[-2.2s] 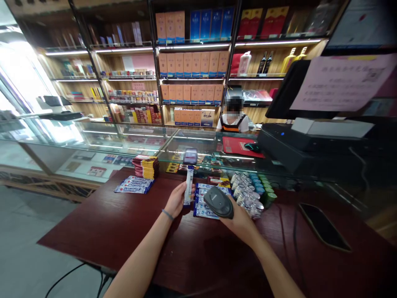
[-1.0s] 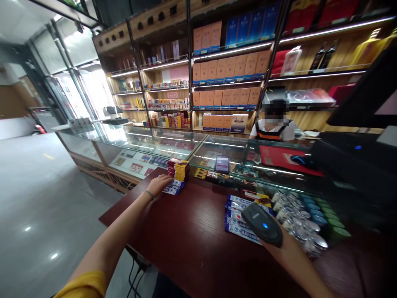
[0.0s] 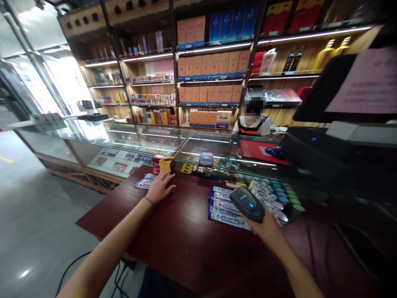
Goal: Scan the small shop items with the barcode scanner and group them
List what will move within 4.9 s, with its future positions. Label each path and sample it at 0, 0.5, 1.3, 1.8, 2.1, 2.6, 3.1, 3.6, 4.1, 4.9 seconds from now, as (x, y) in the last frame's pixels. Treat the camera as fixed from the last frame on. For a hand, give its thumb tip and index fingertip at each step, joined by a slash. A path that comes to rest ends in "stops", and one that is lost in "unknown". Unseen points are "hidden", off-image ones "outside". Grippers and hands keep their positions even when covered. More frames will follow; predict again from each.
dark gray barcode scanner: (247, 204) (268, 199) (268, 198) (242, 208) (245, 208) (243, 208) (242, 209) (242, 209) (244, 208) (272, 198)
blue and white stick packet: hidden hidden (215, 184) (207, 186) (207, 186) (187, 175) (156, 182) (156, 181) (156, 183) hidden
left hand: (174, 185)/(175, 175) (226, 208)/(230, 198) (212, 188)/(215, 187) (208, 186)/(210, 186) (207, 185)/(209, 186) (191, 178)/(186, 173) (154, 183)/(158, 178) (153, 182)/(157, 179) (155, 182)/(160, 176) (226, 213)/(229, 202)
right hand: (243, 213)/(244, 199) (257, 206)/(259, 202) (258, 205)/(261, 198) (241, 220)/(240, 205) (242, 218)/(242, 204) (241, 218)/(242, 201) (240, 217)/(242, 200) (239, 217)/(239, 203) (241, 217)/(243, 200) (262, 207)/(263, 199)

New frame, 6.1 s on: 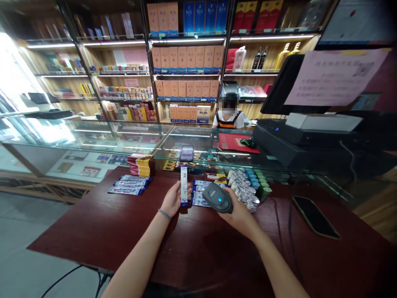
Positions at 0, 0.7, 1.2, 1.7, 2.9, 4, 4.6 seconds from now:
dark gray barcode scanner: (218, 198) (219, 198) (219, 198) (218, 199) (230, 190) (245, 185) (246, 184)
blue and white stick packet: (184, 185) (183, 183) (136, 171) (128, 187) hidden hidden hidden
left hand: (180, 182)/(186, 182) (182, 181)/(183, 177) (140, 180)/(136, 173) (126, 192)/(131, 187) (166, 185)/(169, 176) (211, 193)/(216, 187) (204, 183)/(208, 179)
right hand: (218, 210)/(219, 190) (218, 209)/(217, 194) (218, 207)/(218, 192) (217, 206)/(217, 194) (225, 200)/(227, 188) (238, 193)/(241, 185) (237, 193)/(240, 181)

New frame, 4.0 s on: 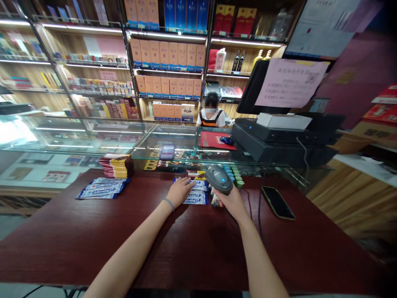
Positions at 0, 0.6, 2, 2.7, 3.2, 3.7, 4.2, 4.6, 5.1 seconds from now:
dark gray barcode scanner: (219, 180) (219, 179) (193, 196) (195, 195) (196, 196) (196, 195) (198, 194) (198, 194) (209, 185)
blue and white stick packet: (194, 183) (188, 178) (161, 184) (118, 172) (101, 190) (101, 194) (100, 195) (100, 194) hidden
left hand: (191, 189)/(195, 184) (183, 181)/(186, 177) (160, 182)/(163, 180) (121, 175)/(117, 170) (95, 195)/(101, 190) (94, 197)/(104, 193) (96, 198)/(105, 192) (98, 199)/(105, 191) (139, 189)/(144, 179)
right hand: (212, 188)/(215, 180) (211, 188)/(215, 176) (193, 207)/(192, 192) (195, 206)/(195, 189) (195, 205)/(197, 188) (196, 204)/(195, 189) (197, 203)/(197, 187) (196, 203)/(198, 186) (203, 195)/(205, 184)

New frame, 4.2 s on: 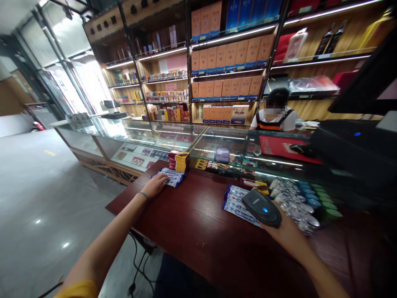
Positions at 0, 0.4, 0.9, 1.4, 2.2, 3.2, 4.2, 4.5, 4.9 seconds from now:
dark gray barcode scanner: (262, 208) (262, 208) (283, 203) (312, 202) (310, 202) (255, 209) (262, 205) (262, 207) (257, 209)
blue and white stick packet: hidden hidden hidden (254, 195) (248, 188) (221, 189) (221, 175) (200, 179) (168, 182)
left hand: (165, 183)/(171, 180) (167, 184)/(171, 179) (199, 185)/(203, 176) (247, 203)/(254, 196) (243, 190)/(244, 187) (226, 190)/(226, 185) (221, 184)/(219, 175) (195, 184)/(199, 177) (162, 187)/(171, 183)
right hand: (259, 218)/(260, 199) (259, 218)/(261, 199) (274, 212)/(276, 199) (294, 208)/(296, 204) (293, 208)/(294, 205) (257, 224)/(257, 203) (261, 217)/(260, 200) (260, 216)/(259, 200) (256, 219)/(256, 200)

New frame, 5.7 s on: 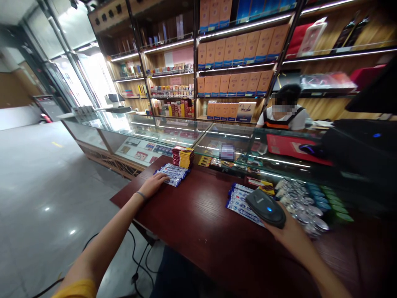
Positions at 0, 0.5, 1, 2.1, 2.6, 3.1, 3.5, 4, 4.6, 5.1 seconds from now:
dark gray barcode scanner: (265, 209) (273, 205) (311, 203) (305, 203) (258, 207) (256, 209) (258, 209) stops
blue and white stick packet: hidden hidden (257, 192) (229, 178) (220, 185) (220, 186) (217, 179) (176, 170) (168, 181) (166, 181)
left hand: (162, 182)/(170, 179) (180, 181)/(186, 176) (243, 194)/(250, 189) (228, 176)/(229, 174) (221, 192)/(224, 183) (221, 191)/(222, 183) (219, 181)/(219, 177) (174, 177)/(175, 169) (162, 183)/(170, 179) (163, 183)/(169, 179)
right hand: (262, 216)/(263, 202) (268, 215)/(270, 200) (298, 210)/(299, 202) (292, 211)/(295, 202) (259, 220)/(262, 199) (257, 224)/(257, 208) (258, 221)/(259, 203) (258, 221)/(258, 203) (258, 219)/(258, 203) (258, 218)/(258, 207)

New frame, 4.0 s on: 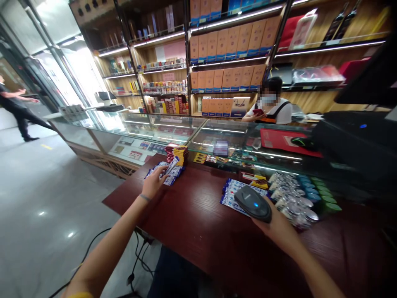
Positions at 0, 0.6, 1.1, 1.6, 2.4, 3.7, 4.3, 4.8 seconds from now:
dark gray barcode scanner: (253, 204) (253, 204) (253, 203) (275, 197) (303, 193) (253, 202) (259, 202) (260, 201)
blue and white stick packet: (169, 169) (163, 180) (160, 180) hidden hidden hidden hidden hidden
blue and white stick packet: hidden hidden hidden hidden (251, 188) (219, 185) (210, 170) (178, 165)
left hand: (168, 175)/(168, 167) (156, 182)/(164, 178) (157, 182)/(163, 178) (197, 187)/(201, 178) (250, 201)/(252, 200) (219, 184)/(223, 180) (211, 168)/(211, 164) (175, 168)/(178, 162)
right hand: (252, 215)/(252, 198) (252, 213)/(252, 198) (252, 213)/(252, 201) (267, 206)/(270, 192) (289, 203)/(292, 192) (254, 217)/(254, 196) (256, 213)/(258, 197) (258, 212)/(259, 198)

